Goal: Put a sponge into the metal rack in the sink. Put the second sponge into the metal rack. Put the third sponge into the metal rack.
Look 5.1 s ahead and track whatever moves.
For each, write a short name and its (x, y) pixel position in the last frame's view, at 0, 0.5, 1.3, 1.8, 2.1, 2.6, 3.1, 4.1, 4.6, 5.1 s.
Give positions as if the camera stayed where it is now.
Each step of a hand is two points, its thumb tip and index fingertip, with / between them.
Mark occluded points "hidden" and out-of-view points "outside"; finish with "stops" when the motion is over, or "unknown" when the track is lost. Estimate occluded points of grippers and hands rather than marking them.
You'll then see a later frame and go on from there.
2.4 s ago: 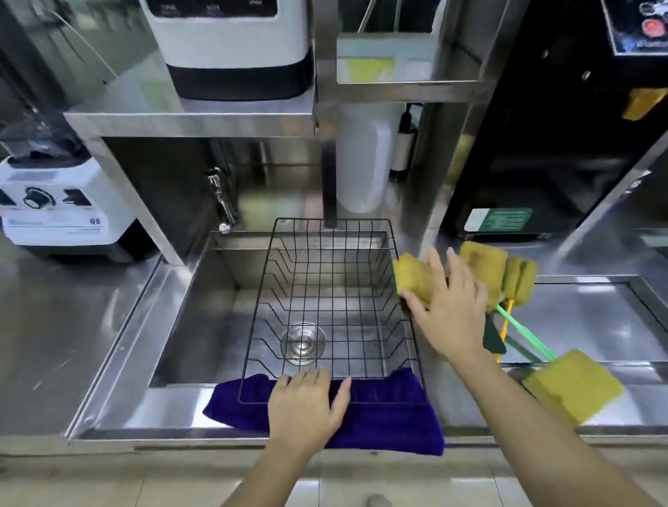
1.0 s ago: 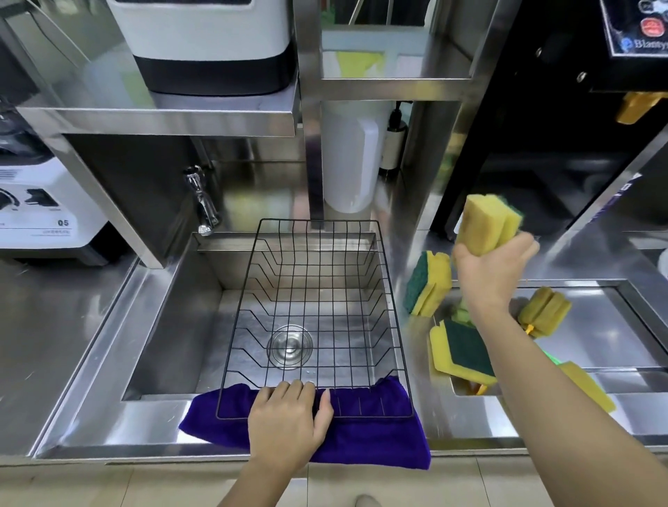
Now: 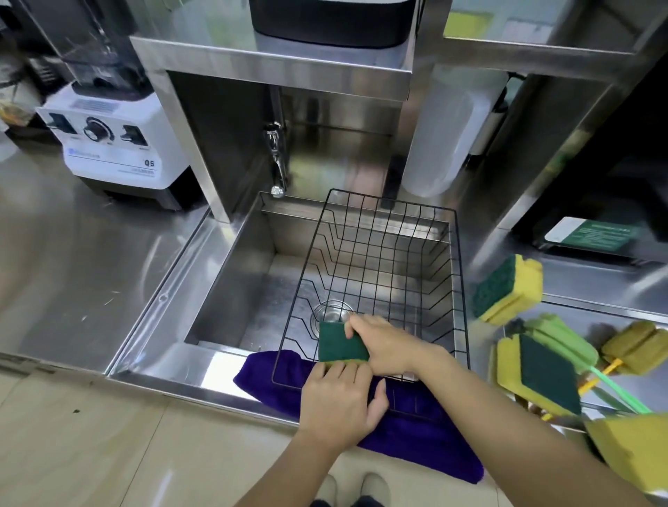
yellow sponge with dark green scouring pad: (540, 374) (540, 374) (540, 374) (540, 374) (540, 374) (540, 366) (423, 301) (342, 304) stops
right hand: (365, 361)/(348, 336) (349, 361)/(343, 324) (371, 345)/(359, 309) (558, 358)/(548, 328) (544, 409)/(546, 348) (517, 389)/(549, 336) (401, 325)/(439, 275) (338, 313)/(335, 289) (425, 256)/(425, 252) (497, 277)/(537, 269)

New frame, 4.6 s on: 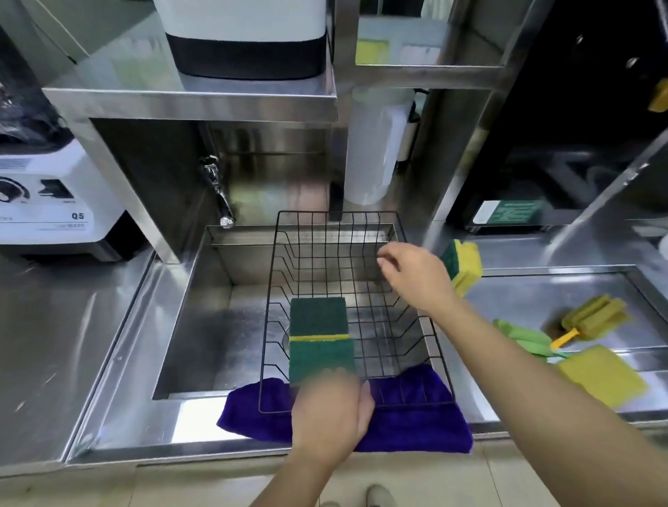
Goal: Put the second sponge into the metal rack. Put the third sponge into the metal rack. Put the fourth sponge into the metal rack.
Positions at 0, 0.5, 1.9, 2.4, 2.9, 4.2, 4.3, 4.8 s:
yellow sponge with green scouring pad: (462, 266) (450, 275) (320, 282) (322, 282) (314, 281) stops
yellow sponge with green scouring pad: (602, 376) (602, 376) (602, 376) (602, 376) (602, 376) (602, 376) (602, 376) (587, 354)
left hand: (360, 377)/(345, 395) (360, 378)/(345, 392) (361, 379)/(346, 390) (360, 377)/(346, 391) (360, 377)/(346, 390) (444, 387)/(414, 391) stops
right hand: (381, 256)/(379, 253) (444, 262)/(473, 249) (339, 275)/(348, 277) (333, 285)/(346, 289) (337, 285)/(349, 285) (531, 301)/(557, 292) (549, 327)/(593, 318) (543, 356)/(595, 351)

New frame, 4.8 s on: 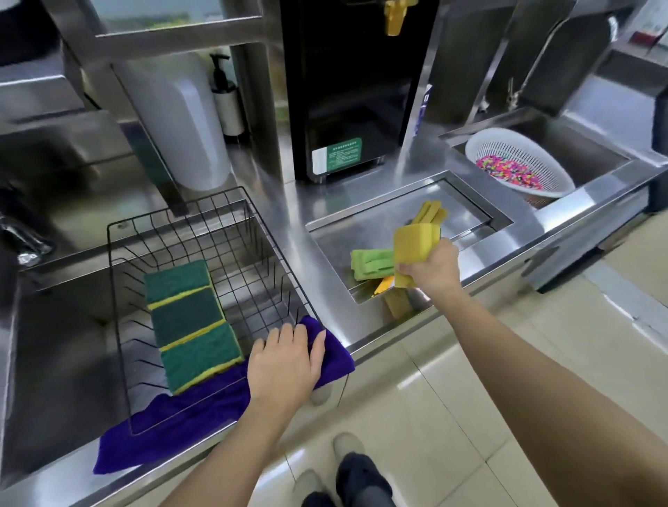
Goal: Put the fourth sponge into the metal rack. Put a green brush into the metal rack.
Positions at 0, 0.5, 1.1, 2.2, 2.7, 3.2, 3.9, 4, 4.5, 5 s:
yellow sponge with green scouring pad: (414, 251) (264, 240) (167, 244) (162, 254) (172, 252) stops
green sponge brush: (382, 263) (382, 263) (382, 263) (382, 263) (382, 263) (382, 263) (382, 270) (380, 264) (301, 192) (224, 242)
left hand: (316, 329)/(294, 343) (243, 349)/(220, 376) (218, 362)/(205, 384) (217, 363)/(209, 385) (215, 365)/(205, 388) (312, 332)/(289, 343) (311, 330)/(286, 344) (311, 330)/(286, 344) (260, 335)/(247, 360) (251, 342)/(244, 360)
right hand: (389, 266)/(426, 246) (280, 244)/(298, 231) (211, 262)/(204, 229) (172, 271)/(183, 243) (222, 239)/(228, 227) (357, 260)/(354, 230) (380, 281)/(383, 264) (376, 274)/(381, 258) (293, 196)/(306, 189) (223, 242)/(229, 223)

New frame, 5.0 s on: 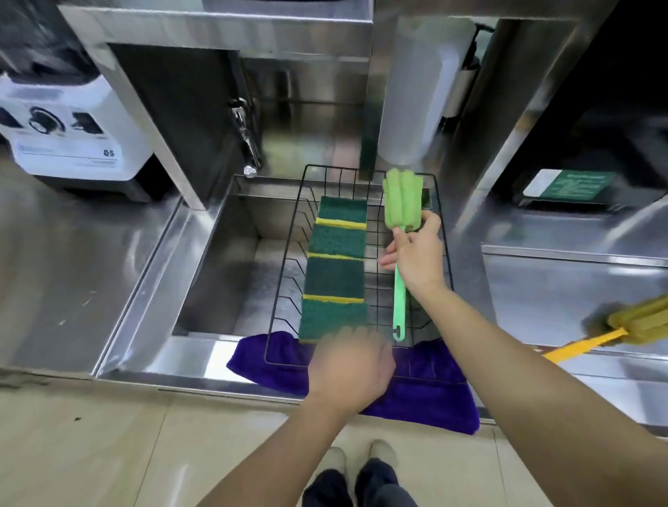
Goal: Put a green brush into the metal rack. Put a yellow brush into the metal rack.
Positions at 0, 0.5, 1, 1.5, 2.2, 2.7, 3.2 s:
green sponge brush: (402, 230) (381, 260) stops
yellow sponge brush with orange handle: (624, 331) (624, 331) (624, 331) (624, 331) (636, 361) (563, 255) (412, 246)
left hand: (383, 340)/(365, 349) (383, 342)/(365, 350) (383, 340)/(365, 347) (459, 371)/(431, 363) (453, 368)/(429, 361) (469, 375)/(430, 361) (418, 354)/(383, 359)
right hand: (400, 228)/(413, 211) (375, 266)/(392, 253) (411, 229)/(405, 233) (585, 297)/(597, 297) (584, 329)/(595, 326) (532, 268)/(517, 258) (395, 278)/(389, 276)

